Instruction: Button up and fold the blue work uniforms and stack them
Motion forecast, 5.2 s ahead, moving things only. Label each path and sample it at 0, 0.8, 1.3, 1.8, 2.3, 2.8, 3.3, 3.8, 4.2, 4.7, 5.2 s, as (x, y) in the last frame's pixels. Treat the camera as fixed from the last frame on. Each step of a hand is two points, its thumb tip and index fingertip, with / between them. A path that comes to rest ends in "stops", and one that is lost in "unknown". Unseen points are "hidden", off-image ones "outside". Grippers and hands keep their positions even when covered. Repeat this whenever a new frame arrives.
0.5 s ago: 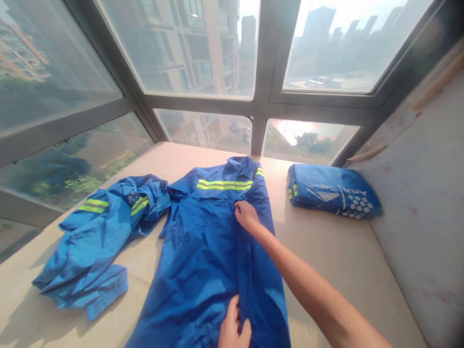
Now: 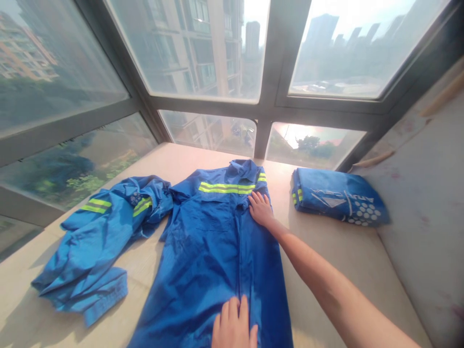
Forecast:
blue work jacket with reflective stripes: (221, 253) (247, 248) (250, 236) (254, 228) (253, 227) (254, 224) (252, 224) (242, 245) (241, 249) (244, 254) (247, 254)
right hand: (250, 206)/(248, 196) (273, 206)/(269, 198) (257, 169)/(257, 167) (247, 169)/(246, 168) (268, 162)/(267, 161) (268, 162)/(267, 161) (268, 165)/(267, 161) (285, 242)/(279, 231) (287, 261)/(283, 249) stops

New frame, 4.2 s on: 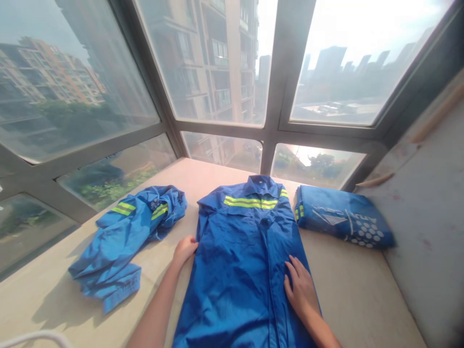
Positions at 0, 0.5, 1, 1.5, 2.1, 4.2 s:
blue work jacket with reflective stripes: (243, 259) (244, 260) (247, 262) (249, 263) (254, 263) (254, 269)
left hand: (197, 235)/(193, 233) (170, 199)/(167, 197) unknown
right hand: (287, 277)/(285, 264) (287, 276)/(284, 264) (288, 276)/(284, 264) (288, 277)/(284, 264) (282, 267)/(276, 261) outside

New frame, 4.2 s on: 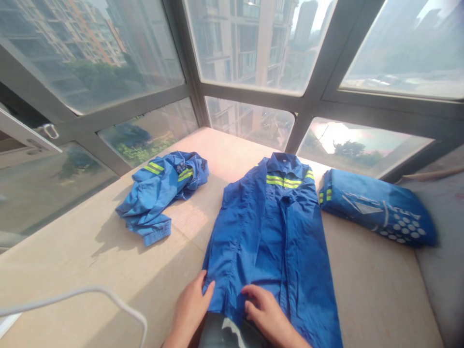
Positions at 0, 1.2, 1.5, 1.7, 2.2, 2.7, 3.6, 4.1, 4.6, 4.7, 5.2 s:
blue work jacket with reflective stripes: (267, 237) (271, 227) (270, 229) (266, 235) (266, 235) (266, 235) (269, 237) stops
left hand: (210, 282)/(208, 274) (229, 182)/(227, 182) (227, 184)/(225, 180) (217, 216)/(216, 210) (221, 287)/(211, 272) (221, 288)/(217, 288) (216, 296)/(208, 290) (211, 297)/(208, 295) (213, 293)/(211, 287) (212, 294)/(212, 288) (206, 286)/(207, 290)
right hand: (248, 306)/(241, 295) (264, 162)/(263, 162) (266, 167)/(267, 161) (270, 204)/(269, 196) (312, 269)/(308, 256) (308, 271)/(302, 256) (246, 312)/(238, 288) (235, 284)/(227, 273) (223, 303)/(213, 284) (220, 311)/(208, 289) (226, 285)/(217, 280)

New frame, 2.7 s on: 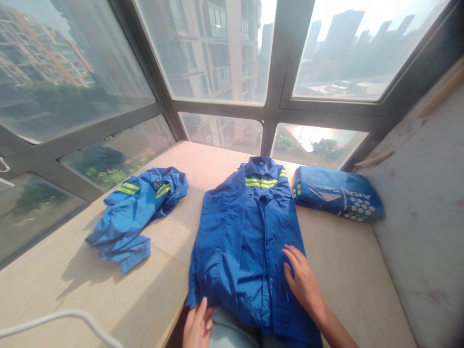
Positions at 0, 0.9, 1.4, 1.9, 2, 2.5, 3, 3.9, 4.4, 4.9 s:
blue work jacket with reflective stripes: (250, 242) (252, 241) (254, 240) (253, 242) (253, 242) (254, 243) (254, 242) (259, 242) (253, 240) (266, 238)
left hand: (208, 302)/(205, 304) (200, 310)/(193, 307) (197, 313)/(196, 313) (199, 309)/(197, 303) (197, 310)/(198, 303) (190, 302)/(192, 307) (195, 310)/(199, 303) unknown
right hand: (287, 265)/(281, 252) (231, 319)/(221, 296) (220, 294)/(211, 284) (208, 316)/(196, 298) (207, 325)/(193, 305) (211, 296)/(201, 293) (196, 308)/(189, 304) (209, 193)/(211, 193) (211, 178)/(215, 178) (248, 178)/(249, 185)

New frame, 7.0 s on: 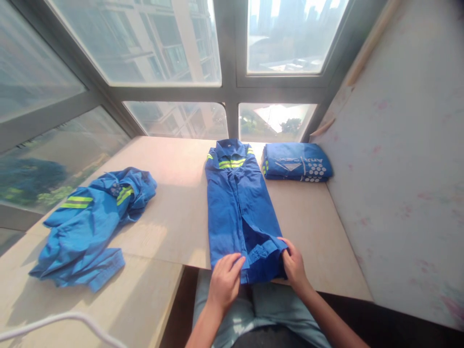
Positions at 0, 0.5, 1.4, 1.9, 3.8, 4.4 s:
left hand: (235, 271)/(246, 259) (236, 276)/(248, 265) (241, 276)/(246, 265) (239, 244)/(236, 226) (244, 250)/(237, 227) (241, 246)/(237, 226)
right hand: (281, 246)/(274, 240) (282, 246)/(273, 240) (254, 268)/(247, 255) (237, 227)/(231, 223) unknown

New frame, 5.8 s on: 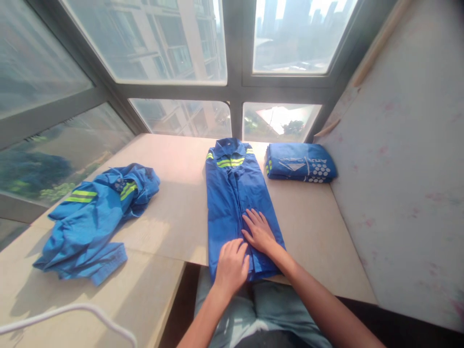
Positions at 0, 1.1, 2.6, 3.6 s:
blue work jacket with reflective stripes: (239, 206) (240, 210) (235, 205) (235, 193)
left hand: (244, 256)/(247, 246) (233, 286)/(250, 267) unknown
right hand: (245, 229)/(243, 215) (256, 271)/(247, 264) (261, 196)/(262, 197) (242, 205)/(242, 193)

